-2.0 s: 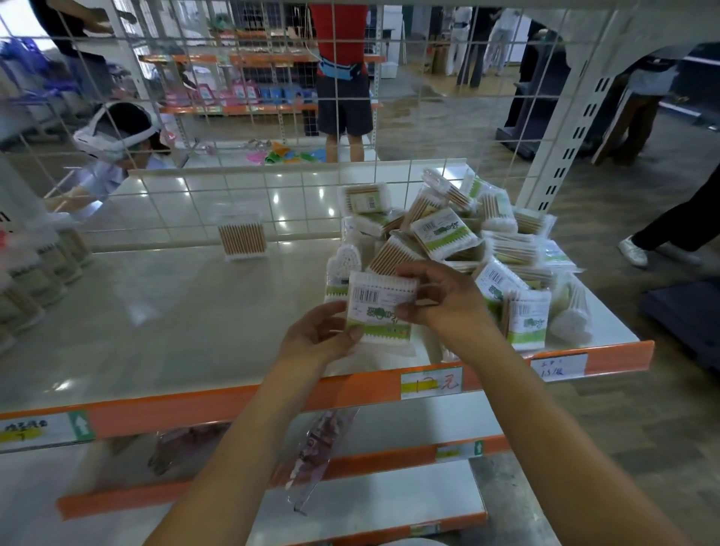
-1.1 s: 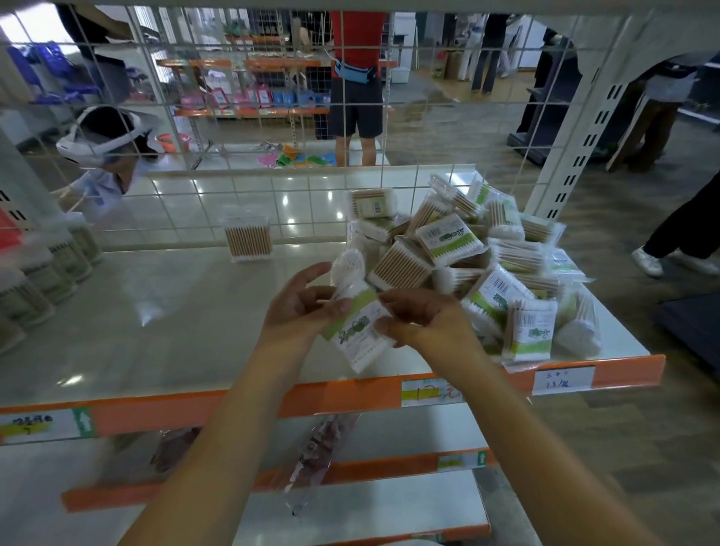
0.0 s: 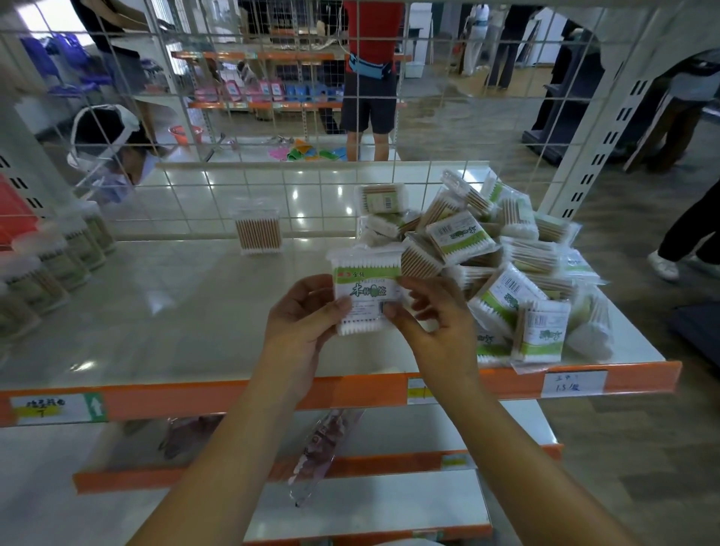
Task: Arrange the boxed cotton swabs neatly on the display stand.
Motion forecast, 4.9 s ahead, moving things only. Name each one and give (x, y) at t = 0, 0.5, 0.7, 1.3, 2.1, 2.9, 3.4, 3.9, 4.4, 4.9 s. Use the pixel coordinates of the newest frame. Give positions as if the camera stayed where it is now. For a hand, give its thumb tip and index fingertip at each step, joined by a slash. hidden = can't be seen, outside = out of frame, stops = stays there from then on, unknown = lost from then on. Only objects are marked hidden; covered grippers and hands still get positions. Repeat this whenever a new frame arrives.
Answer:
green-labeled cotton swab packet: (367, 290) (376, 288) (364, 291) (266, 274) (250, 237) (257, 237) stops
left hand: (359, 307)/(343, 283) (374, 320)/(373, 301) (331, 314)/(332, 302) (231, 307)/(233, 295) (214, 303)/(222, 301) (215, 302)/(222, 300) (246, 298)/(252, 281) (355, 309)/(359, 285) (462, 295)/(460, 289) (489, 300)/(491, 287)
right hand: (385, 301)/(396, 276) (364, 297)/(370, 288) (362, 298)/(374, 269) (273, 274)/(277, 245) (260, 235)/(267, 217) (269, 246)/(290, 224) (286, 283)/(297, 256) (361, 304)/(356, 273) (476, 302)/(462, 299) (548, 331)/(513, 284)

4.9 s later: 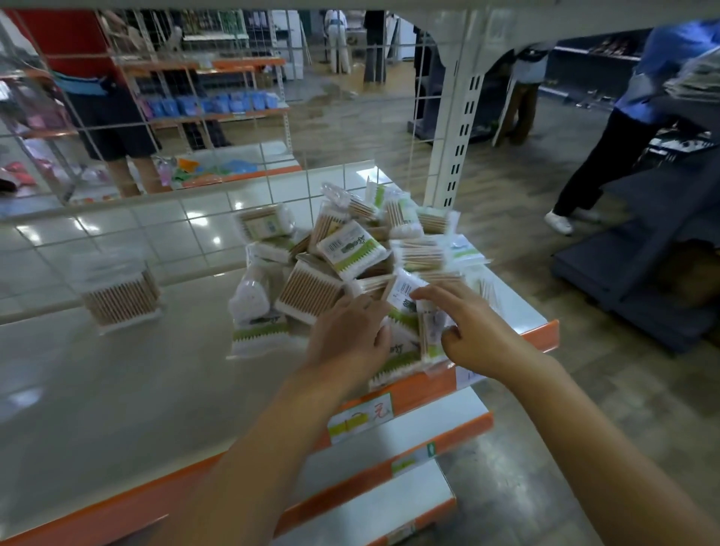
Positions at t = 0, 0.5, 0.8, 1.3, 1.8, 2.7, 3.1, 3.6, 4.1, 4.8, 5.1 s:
green-labeled cotton swab packet: (434, 332) (425, 338) (416, 329) (364, 314) (312, 322) (304, 309) (301, 307) (279, 332) (195, 322) (116, 306) (116, 309)
left hand: (388, 312)/(389, 296) (401, 334)/(394, 311) (399, 330)/(398, 296) (356, 328)/(353, 305) (300, 303)/(281, 271) (299, 322)/(301, 304) (282, 326)/(290, 305) (281, 349)/(282, 335) (144, 385)/(151, 369) (31, 404)/(46, 397) (32, 409)/(56, 407)
right hand: (448, 327)/(408, 289) (431, 332)/(399, 303) (420, 311)/(398, 278) (375, 285)/(371, 253) (351, 291)/(347, 275) (329, 321)/(332, 288) (319, 322)/(327, 300) (283, 337)/(296, 284) (213, 332)/(214, 272) (131, 313)/(133, 283) (136, 309)/(139, 294)

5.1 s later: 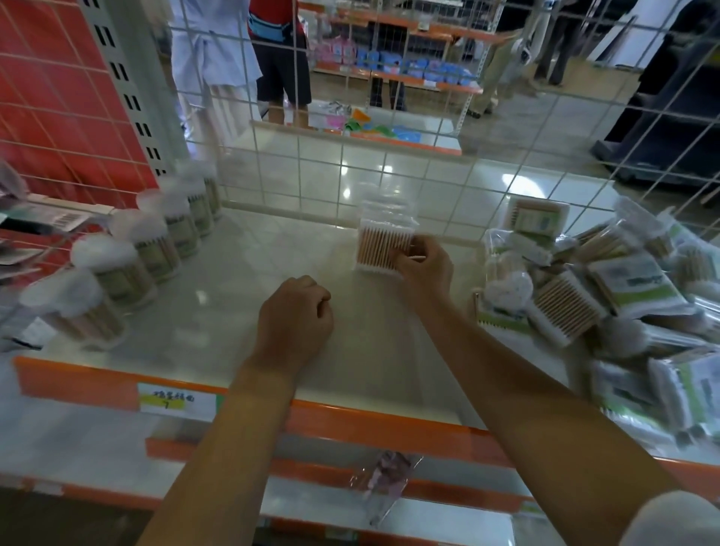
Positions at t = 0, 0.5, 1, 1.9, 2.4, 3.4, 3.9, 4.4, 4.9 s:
green-labeled cotton swab packet: (690, 392) (690, 392) (690, 392) (690, 392) (681, 385) (687, 380) (663, 368) (601, 376) (656, 344)
left hand: (321, 303)/(324, 307) (328, 301)/(324, 280) (426, 329)/(417, 299) (614, 403)/(583, 378) (718, 377)/(677, 355) (639, 383)/(635, 361) (648, 400)/(631, 374) (672, 353)/(612, 336) (650, 379)/(649, 360)
right hand: (397, 252)/(402, 240) (401, 265)/(417, 245) (447, 348)/(446, 313) (655, 412)/(639, 371) outside outside outside (649, 390)/(683, 354) (701, 377)/outside

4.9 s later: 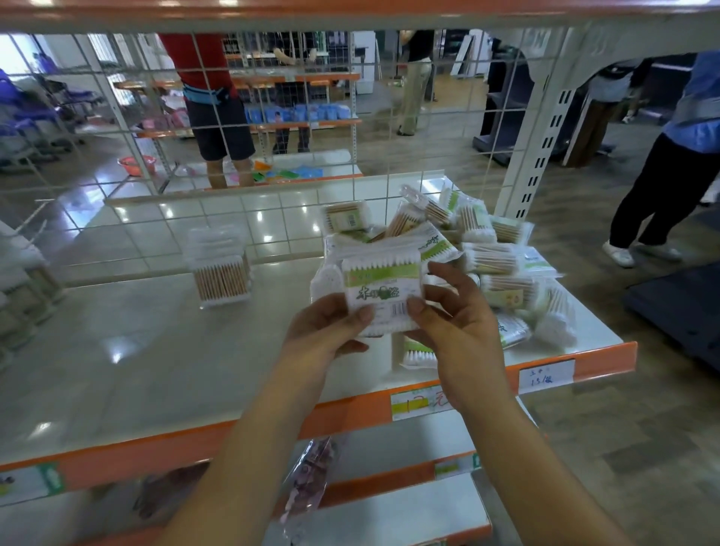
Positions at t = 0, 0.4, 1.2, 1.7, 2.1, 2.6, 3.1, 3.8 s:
green-labeled cotton swab packet: (382, 288) (370, 302) (389, 318) (288, 310) (217, 300) (214, 287) (223, 287) (217, 289)
left hand: (371, 315)/(376, 301) (353, 326)/(357, 311) (374, 363)/(378, 339) (230, 361)/(226, 347) (181, 342)/(179, 333) (190, 334)/(190, 323) (202, 333)/(198, 298) (194, 331)/(185, 305)
right hand: (408, 302)/(423, 267) (400, 315)/(400, 309) (383, 328)/(391, 297) (291, 313)/(304, 286) (218, 305)/(227, 282) (224, 286)/(241, 261) (242, 295)/(246, 283) (240, 301)/(252, 287)

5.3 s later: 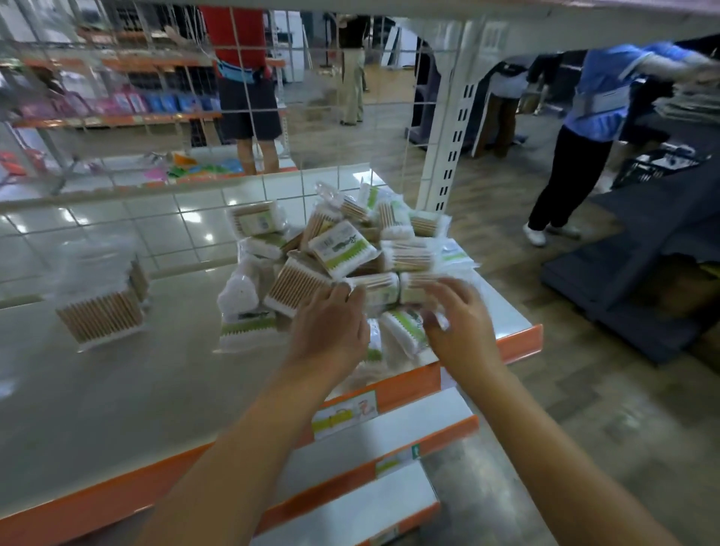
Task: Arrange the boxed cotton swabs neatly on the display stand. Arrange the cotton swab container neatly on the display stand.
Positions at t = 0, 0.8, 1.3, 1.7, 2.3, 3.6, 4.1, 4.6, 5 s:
clear cotton swab tub: (425, 289) (426, 291) (423, 288) (421, 303) (355, 315) (47, 344) outside outside outside
left hand: (363, 306)/(359, 276) (348, 320)/(350, 293) (350, 297)/(351, 271) (358, 301)/(358, 269) (386, 342)/(365, 292) (17, 422)/outside outside outside outside
right hand: (426, 317)/(423, 293) (436, 307)/(438, 274) (422, 291)/(442, 254) (405, 285)/(428, 252) (351, 309)/(372, 263) (34, 374)/(54, 305) outside outside outside

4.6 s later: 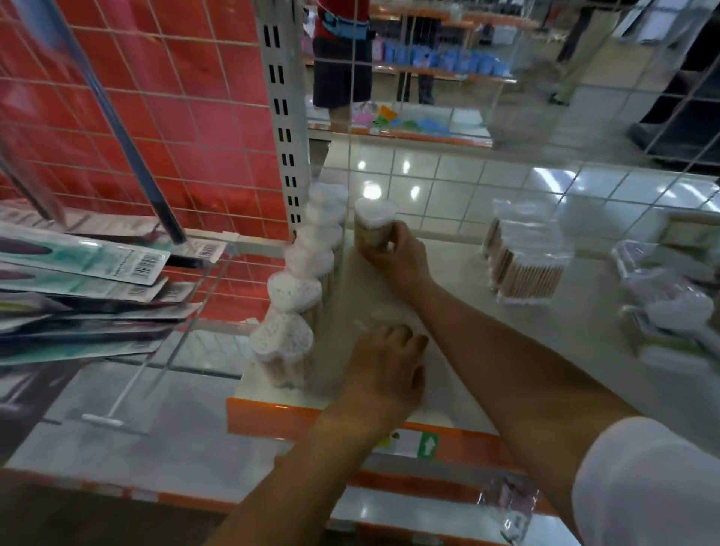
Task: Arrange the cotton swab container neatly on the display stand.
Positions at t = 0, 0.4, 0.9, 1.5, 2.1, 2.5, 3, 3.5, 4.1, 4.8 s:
clear cotton swab tub: (671, 299) (671, 299) (671, 299) (671, 299) (671, 299) (671, 299) (663, 299) (705, 288) (705, 308) (484, 273)
left hand: (414, 374)/(414, 360) (422, 370)/(419, 359) (423, 379)/(422, 366) (417, 346)/(411, 310) (608, 366)/(594, 319) (627, 338)/(616, 299) (618, 338)/(614, 298) (626, 343)/(614, 300) (624, 336)/(614, 289) (442, 264)/(430, 220)
right hand: (362, 245)/(384, 228) (360, 243)/(378, 229) (359, 237)/(379, 226) (419, 272)/(437, 232) (625, 356)/(619, 314) (719, 323)/(695, 297) (663, 331)/(656, 281) (685, 306)/(707, 268) (692, 315)/outside (471, 286)/(484, 236)

